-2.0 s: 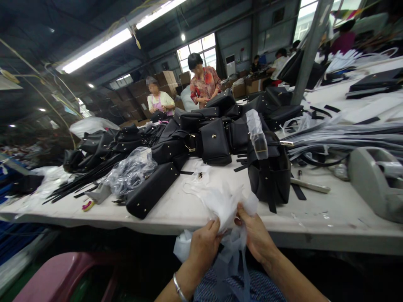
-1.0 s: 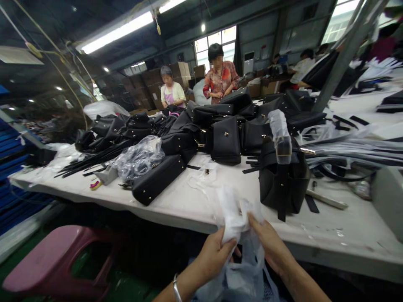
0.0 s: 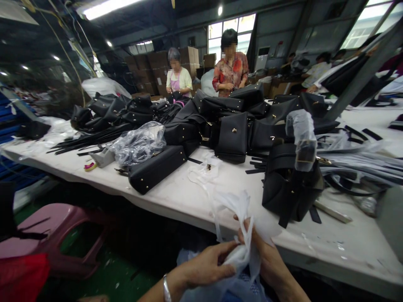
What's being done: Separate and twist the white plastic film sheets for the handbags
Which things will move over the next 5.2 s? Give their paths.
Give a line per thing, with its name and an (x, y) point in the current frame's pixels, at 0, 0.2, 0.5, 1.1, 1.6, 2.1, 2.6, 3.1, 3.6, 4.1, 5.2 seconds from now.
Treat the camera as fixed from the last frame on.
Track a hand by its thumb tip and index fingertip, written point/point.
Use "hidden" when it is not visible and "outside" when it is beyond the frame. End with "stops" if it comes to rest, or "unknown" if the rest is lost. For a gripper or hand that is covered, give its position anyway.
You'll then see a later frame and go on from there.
bundle of white plastic film strips: (242, 239) (238, 239) (234, 237) (232, 245) (230, 243) (229, 240) (229, 239) (237, 252) (237, 250) (241, 246) (252, 255)
left hand: (239, 265)/(246, 256) (229, 233)/(247, 232) (226, 219)/(239, 221) (232, 222)/(225, 207) (232, 223)/(221, 209) (234, 226)/(234, 222) (235, 230)/(229, 220) (230, 223)/(225, 214) (245, 239)/(241, 239) (238, 239)/(226, 210) (248, 248)/(238, 221)

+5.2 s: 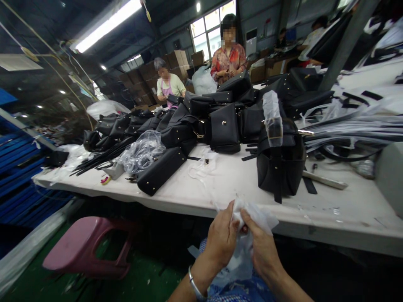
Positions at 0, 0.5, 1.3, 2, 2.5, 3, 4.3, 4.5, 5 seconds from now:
bundle of white plastic film strips: (244, 228) (241, 225) (240, 215) (245, 213) (241, 210) (236, 204) (229, 218) (231, 217) (235, 220)
left hand: (239, 222)/(232, 203) (251, 242)/(239, 202) (249, 215)/(242, 208) (249, 214)/(248, 201) (256, 222)/(250, 197) (247, 208)/(248, 198) (235, 211)/(243, 220) (237, 213)/(244, 227) (245, 224)/(248, 233)
right hand: (242, 210)/(243, 211) (245, 214)/(237, 219) (256, 195)/(240, 188) (244, 202)/(238, 189) (260, 208)/(243, 185) (266, 199)/(249, 183) (247, 204)/(245, 199) (246, 204)/(246, 206) (244, 199)/(243, 186)

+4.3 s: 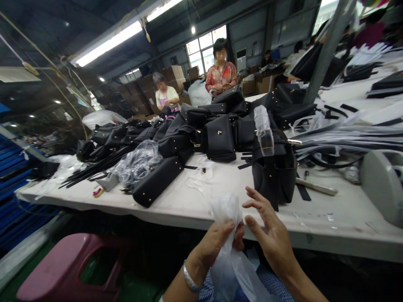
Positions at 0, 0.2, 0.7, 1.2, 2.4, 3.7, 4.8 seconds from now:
bundle of white plastic film strips: (228, 228) (230, 228) (234, 231) (232, 231) (236, 230) (246, 199) (279, 196)
left hand: (234, 221)/(242, 230) (236, 223)/(243, 237) (244, 234)/(247, 244) (241, 239)/(246, 244) (249, 248)/(254, 240) (269, 146)/(255, 156) (296, 160)/(298, 170)
right hand: (245, 213)/(243, 208) (243, 213)/(244, 215) (241, 208)/(240, 195) (243, 214)/(245, 198) (253, 206)/(235, 203) (280, 204)/(251, 168) (275, 235)/(267, 229)

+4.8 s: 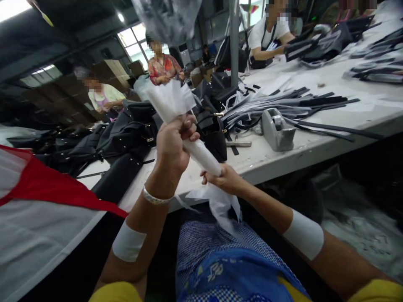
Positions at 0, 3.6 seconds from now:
right hand: (207, 179)/(203, 179) (168, 245)/(173, 240)

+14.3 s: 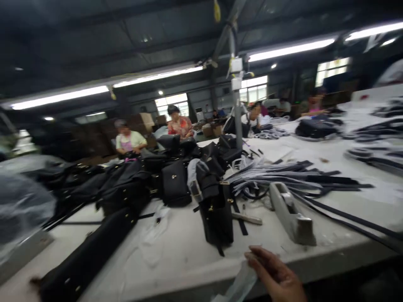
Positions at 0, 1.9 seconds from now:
bundle of white plastic film strips: (238, 287) outside
right hand: (249, 260)/(247, 250) (158, 269)/(160, 253)

